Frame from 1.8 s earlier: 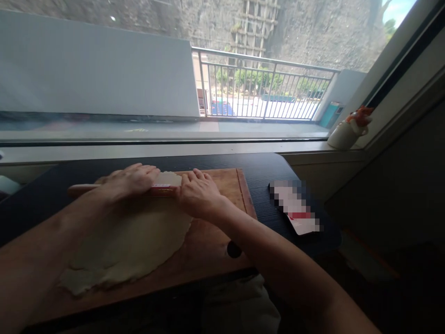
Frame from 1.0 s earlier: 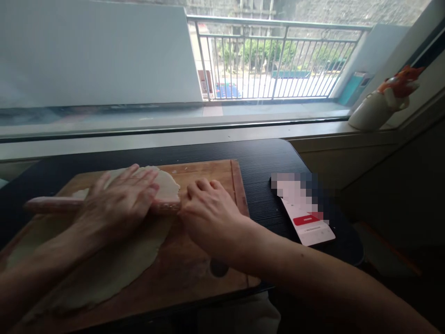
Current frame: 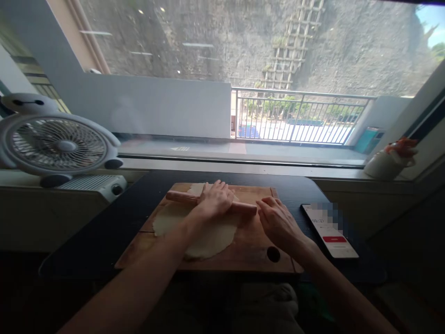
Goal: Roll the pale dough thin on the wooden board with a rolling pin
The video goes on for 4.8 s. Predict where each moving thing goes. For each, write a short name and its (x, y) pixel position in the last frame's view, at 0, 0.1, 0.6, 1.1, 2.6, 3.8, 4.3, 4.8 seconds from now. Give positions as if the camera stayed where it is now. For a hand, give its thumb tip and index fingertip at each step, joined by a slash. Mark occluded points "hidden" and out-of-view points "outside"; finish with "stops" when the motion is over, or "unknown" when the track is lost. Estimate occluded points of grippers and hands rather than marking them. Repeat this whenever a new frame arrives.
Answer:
wooden rolling pin: (211, 202) (208, 214) (207, 203) (183, 196) (186, 212) (187, 206) (190, 205) (189, 209)
left hand: (233, 192)/(231, 187) (226, 208)/(226, 200) (225, 192)/(222, 197) (229, 189)/(230, 185) (153, 217)/(163, 204) (153, 210)/(163, 201) (158, 208)/(168, 199) (161, 208)/(171, 201)
right hand: (262, 209)/(256, 207) (260, 213)/(253, 211) (267, 211)/(259, 206) (261, 216)/(254, 211) (205, 189)/(208, 186) (209, 187)/(211, 187) (210, 194)/(215, 188) (209, 214)/(212, 199)

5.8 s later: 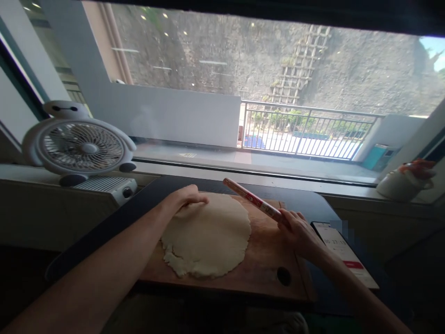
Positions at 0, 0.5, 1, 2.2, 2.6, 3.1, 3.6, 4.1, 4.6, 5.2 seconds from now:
wooden rolling pin: (257, 202) (258, 200) (209, 218) (200, 215) (199, 217) (197, 218) (196, 215) (198, 213) (195, 220) (197, 222)
pale dough sheet: (207, 236) (209, 225) (199, 245) stops
left hand: (211, 200)/(199, 200) (202, 200)/(197, 202) (190, 207)/(193, 199) (193, 214)/(193, 210) (193, 215)/(194, 208) (190, 214)/(191, 211) (189, 213)/(189, 211) (190, 214)/(191, 209) (195, 217)/(196, 214) (197, 219)/(198, 216)

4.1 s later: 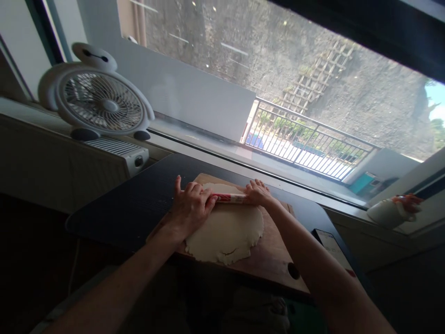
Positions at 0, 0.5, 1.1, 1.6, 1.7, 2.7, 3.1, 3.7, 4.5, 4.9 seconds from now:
wooden rolling pin: (218, 198) (218, 204) (219, 206) (225, 203) (225, 204) (282, 203) (280, 204) (238, 185) (232, 197) (233, 197)
pale dough sheet: (225, 227) (225, 227) (225, 227) (225, 227) (225, 227) (232, 227) (237, 211) (230, 221) stops
left hand: (216, 198)/(214, 192) (221, 201)/(219, 198) (222, 203)/(220, 201) (233, 191)/(231, 187) (233, 175)/(231, 173) (235, 196)/(230, 192) (233, 188)/(225, 187) (232, 186)/(232, 182) (245, 203)/(243, 198) (248, 200)/(246, 196)
right hand: (247, 183)/(248, 182) (256, 214)/(253, 205) (251, 210)/(251, 200) (250, 210)/(248, 200) (247, 221)/(243, 211) (294, 218)/(291, 216) (293, 219)/(290, 215) (258, 188)/(253, 191) (267, 214)/(262, 202) (264, 211)/(262, 200)

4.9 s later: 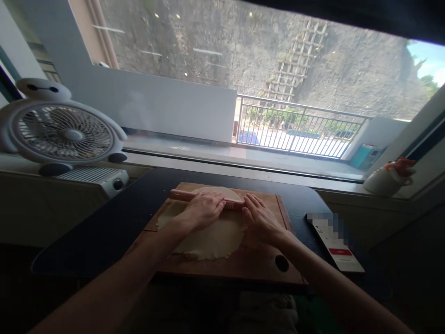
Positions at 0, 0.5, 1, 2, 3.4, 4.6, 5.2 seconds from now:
wooden rolling pin: (210, 200) (211, 197) (215, 195) (210, 211) (206, 214) (246, 209) (243, 210)
left hand: (225, 200)/(226, 196) (229, 195)/(229, 196) (232, 192)/(233, 192) (226, 219)/(229, 207) (229, 213)/(231, 206) (225, 238)/(227, 219) (227, 234)/(232, 217)
right hand: (244, 208)/(243, 197) (246, 199)/(246, 192) (247, 192)/(245, 191) (251, 228)/(246, 213) (247, 216)/(247, 205) (249, 233)/(252, 220) (247, 233)/(251, 223)

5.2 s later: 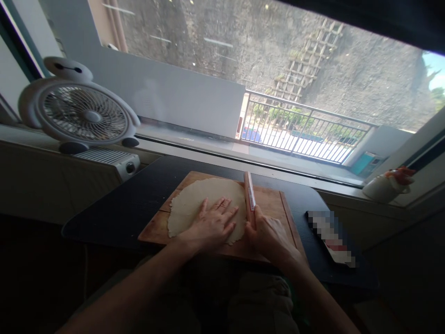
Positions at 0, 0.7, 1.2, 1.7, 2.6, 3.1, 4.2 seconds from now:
wooden rolling pin: (252, 202) (257, 202) (256, 203) (265, 202) (265, 203) (262, 201) (221, 189)
left hand: (236, 222)/(240, 208) (243, 215)/(248, 204) (237, 207)/(242, 197) (256, 223)/(254, 218) (255, 213)/(257, 207) (250, 229)/(254, 217) (228, 185)/(229, 184)
right hand: (254, 222)/(257, 215) (260, 221)/(262, 219) (260, 223)/(261, 221) (266, 221)/(268, 215) (266, 221)/(267, 217) (269, 214)/(268, 218) (250, 188)/(249, 183)

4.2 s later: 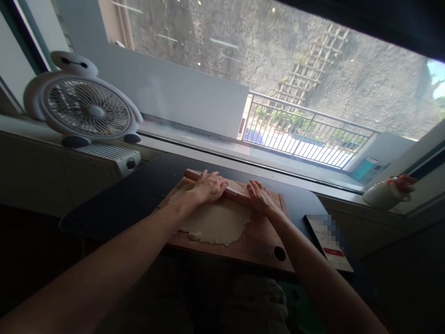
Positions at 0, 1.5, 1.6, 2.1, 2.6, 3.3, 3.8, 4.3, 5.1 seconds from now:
wooden rolling pin: (219, 188) (228, 180) (243, 180) (253, 186) (219, 188) (213, 186) (213, 188) (239, 186) (247, 190)
left hand: (227, 185)/(228, 184) (197, 171)/(191, 175) (204, 177)/(194, 180) (218, 183)/(213, 184) (218, 174)/(217, 172) (221, 184)/(222, 184) (219, 192)/(226, 185) (235, 198)/(236, 201) (238, 203)/(242, 200)
right hand: (249, 188)/(248, 184) (245, 197)/(246, 198) (256, 198)/(256, 198) (266, 203)/(264, 207) (239, 190)/(237, 187) (245, 191)/(241, 189) (243, 200)/(243, 189) (252, 198)/(249, 196) (253, 207)/(254, 205)

